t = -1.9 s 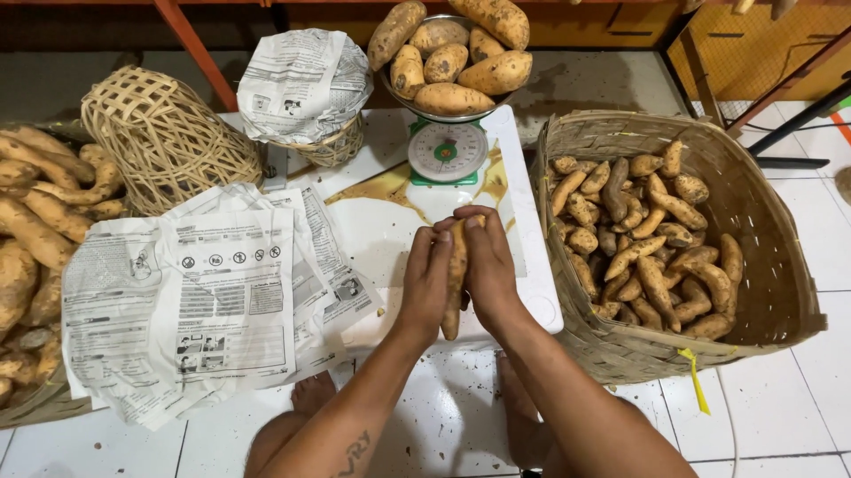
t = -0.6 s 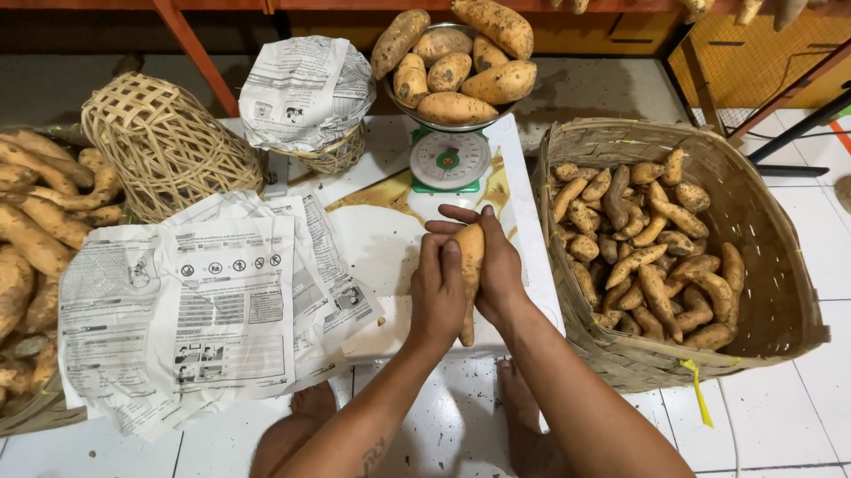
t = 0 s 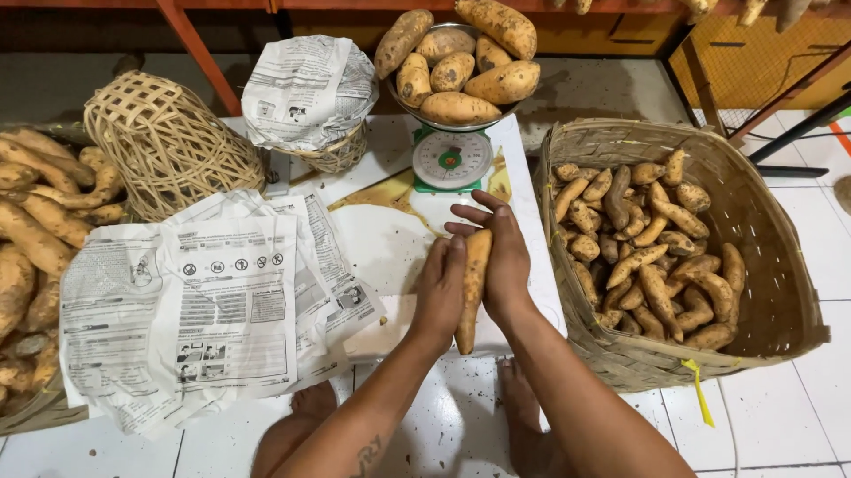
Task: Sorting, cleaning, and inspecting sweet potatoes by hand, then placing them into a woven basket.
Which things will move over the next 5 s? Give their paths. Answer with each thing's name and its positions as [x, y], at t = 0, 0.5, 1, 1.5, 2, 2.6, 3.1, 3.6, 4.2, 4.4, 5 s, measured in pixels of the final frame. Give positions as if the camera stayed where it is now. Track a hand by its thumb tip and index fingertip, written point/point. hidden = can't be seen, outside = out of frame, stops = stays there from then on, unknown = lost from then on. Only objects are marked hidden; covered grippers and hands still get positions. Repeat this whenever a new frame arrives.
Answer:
long tapered sweet potato: [472, 285] [462, 282] [457, 280] [442, 266] [446, 261] [460, 277] [461, 277] [460, 275] [429, 260] [457, 279] [456, 272]
left hand: [461, 235]/[471, 259] [452, 233]/[453, 251] [466, 228]/[457, 243] [449, 228]/[447, 248] [446, 226]/[450, 245] [449, 236]/[457, 253] [441, 237]/[455, 252] [442, 231]/[457, 247] [426, 211]/[433, 219] [429, 218]/[439, 225] [444, 222]/[459, 232]
right hand: [503, 211]/[474, 193] [490, 224]/[468, 200] [493, 213]/[473, 191] [445, 242]/[454, 205] [438, 246]/[458, 199] [467, 224]/[445, 204] [470, 224]/[445, 204] [456, 230]/[444, 201] [437, 252]/[429, 212] [463, 228]/[433, 205] [469, 219]/[434, 205]

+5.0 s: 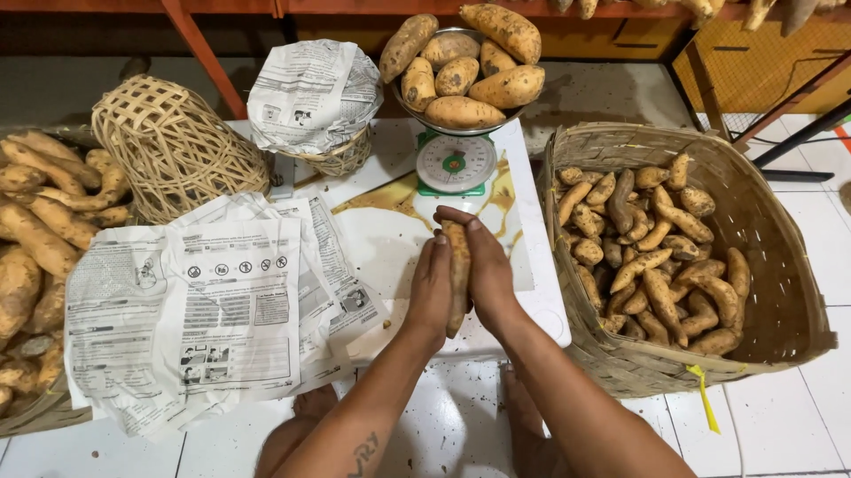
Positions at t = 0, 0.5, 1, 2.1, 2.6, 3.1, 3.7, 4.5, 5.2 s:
long tapered sweet potato: [459, 275] [466, 280] [472, 280] [451, 273] [450, 271] [454, 277] [451, 272] [456, 294] [460, 281]
left hand: [447, 225]/[463, 235] [449, 227]/[461, 247] [470, 239]/[463, 240] [434, 225]/[449, 233] [433, 228]/[444, 238] [436, 228]/[449, 244] [443, 229]/[442, 226] [442, 235]/[457, 242] [454, 232]/[458, 247]
right hand: [472, 222]/[437, 208] [485, 215]/[448, 199] [482, 220]/[446, 211] [471, 236]/[455, 206] [460, 236]/[458, 205] [473, 238]/[467, 208] [435, 258]/[447, 211] [457, 234]/[460, 189] [450, 242]/[457, 194]

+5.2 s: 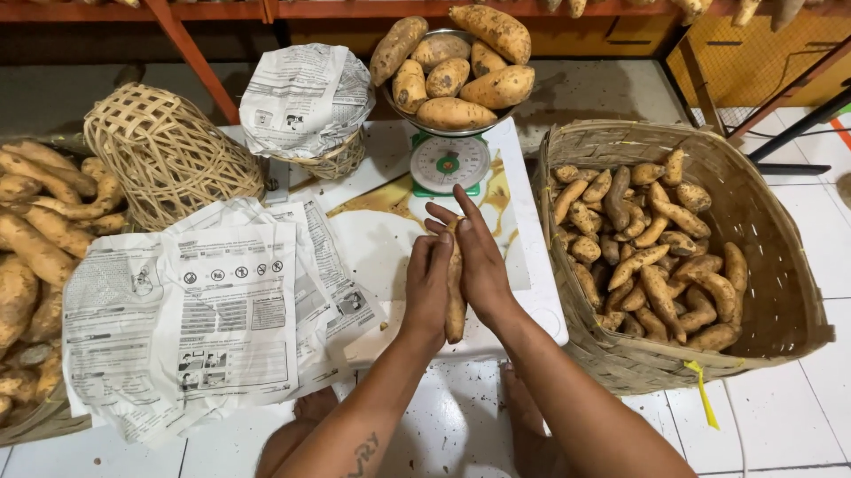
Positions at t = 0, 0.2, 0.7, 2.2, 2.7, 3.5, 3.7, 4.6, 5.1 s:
long tapered sweet potato: [455, 281] [435, 268] [432, 258] [433, 260] [439, 260] [440, 270] [427, 259] [422, 283] [444, 278]
left hand: [448, 232]/[453, 247] [428, 228]/[432, 237] [422, 226]/[437, 229] [428, 229]/[439, 229] [430, 224]/[440, 235] [407, 221]/[418, 234] [393, 221]/[413, 224] [389, 212]/[410, 205] [418, 218]/[438, 223]
right hand: [444, 243]/[450, 195] [437, 249]/[442, 206] [431, 260]/[436, 218] [435, 257]/[434, 220] [445, 249]/[443, 211] [445, 242]/[441, 207] [432, 264]/[440, 217] [432, 285]/[421, 232] [453, 250]/[422, 256]

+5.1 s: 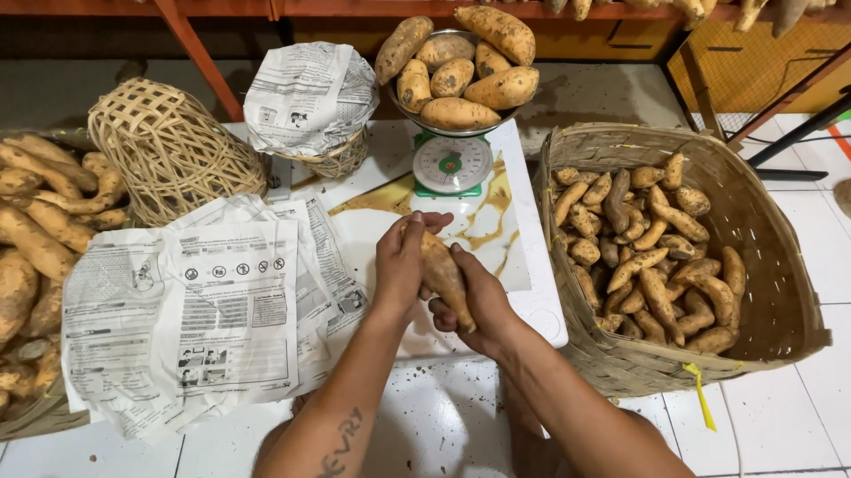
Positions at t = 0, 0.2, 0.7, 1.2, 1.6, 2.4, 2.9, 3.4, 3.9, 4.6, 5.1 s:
long tapered sweet potato: [444, 276] [443, 276] [438, 250] [444, 245] [442, 271] [438, 250] [438, 249] [440, 244] [450, 250] [439, 250] [434, 248]
left hand: [418, 216]/[439, 221] [418, 207]/[439, 230] [426, 213]/[435, 209] [432, 228]/[429, 215] [412, 221]/[433, 216] [426, 217]/[434, 217] [428, 226]/[429, 224] [429, 223]/[438, 219] [440, 233]/[446, 245] [442, 221]/[439, 242] [449, 219]/[437, 230]
right hand: [453, 248]/[422, 254] [450, 248]/[417, 274] [440, 256]/[447, 226] [464, 231]/[449, 212] [449, 245]/[437, 226] [444, 243]/[444, 211] [457, 235]/[442, 218] [444, 245]/[443, 210] [459, 239]/[449, 208] [452, 241]/[445, 201] [450, 248]/[443, 208]

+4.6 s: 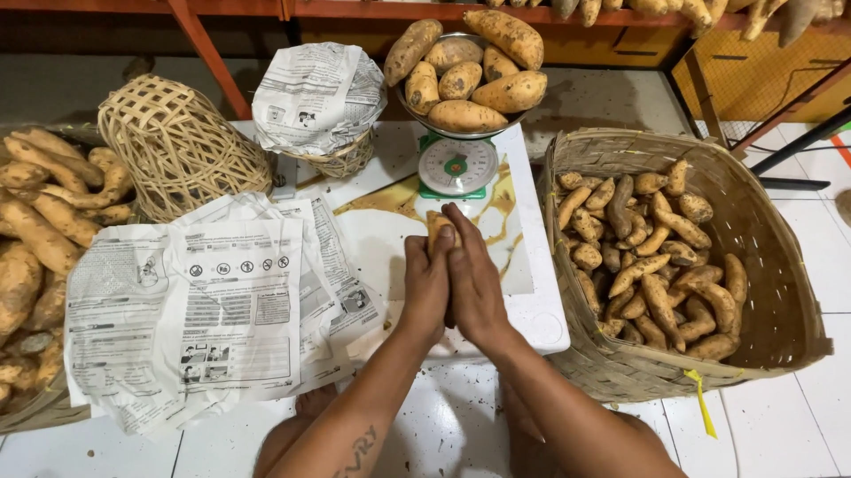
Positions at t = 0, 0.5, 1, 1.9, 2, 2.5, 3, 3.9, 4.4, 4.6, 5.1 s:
long tapered sweet potato: [444, 252] [440, 250] [445, 252] [467, 274] [452, 253] [455, 260] [467, 291] [444, 294] [443, 250] [471, 283] [467, 285]
left hand: [448, 223]/[444, 244] [455, 222]/[442, 232] [439, 227]/[448, 230] [440, 228]/[442, 233] [438, 225]/[437, 229] [449, 231]/[442, 229] [457, 233]/[470, 247] [438, 222]/[450, 245] [442, 224]/[433, 237] [472, 239]/[462, 247] [442, 227]/[447, 235]
right hand: [459, 244]/[452, 203] [457, 250]/[450, 210] [454, 259]/[460, 221] [481, 234]/[456, 217] [451, 250]/[460, 216] [471, 238]/[465, 209] [474, 226]/[460, 194] [440, 252]/[435, 205] [438, 255]/[440, 214] [449, 236]/[456, 198] [474, 225]/[453, 203]

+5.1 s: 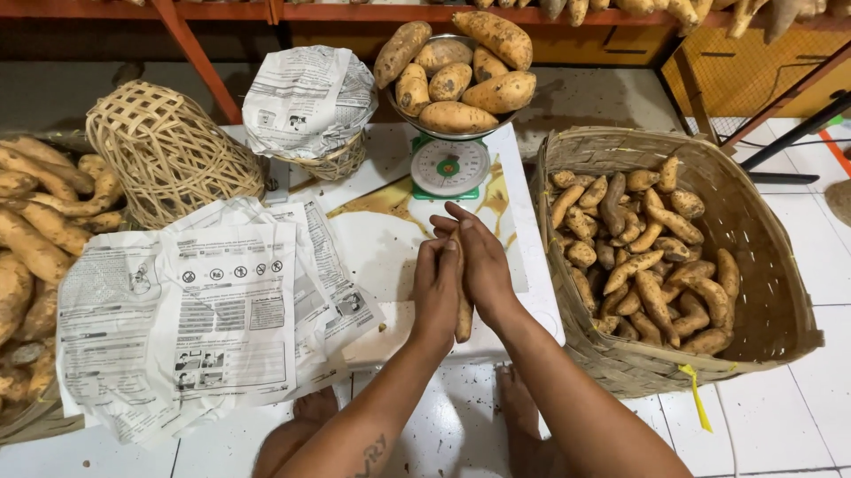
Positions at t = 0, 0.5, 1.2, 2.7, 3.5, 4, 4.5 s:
long tapered sweet potato: [461, 285] [451, 279] [455, 278] [459, 267] [462, 283] [467, 265] [476, 265]
left hand: [436, 228]/[441, 236] [437, 228]/[451, 236] [446, 235]/[454, 235] [458, 240]/[446, 205] [458, 261]/[440, 228] [454, 241]/[455, 220] [469, 244]/[464, 216]
right hand: [467, 225]/[446, 204] [454, 235]/[448, 196] [443, 236]/[443, 201] [468, 219]/[446, 203] [478, 243]/[458, 215] [480, 257]/[478, 211] [493, 232]/[477, 207]

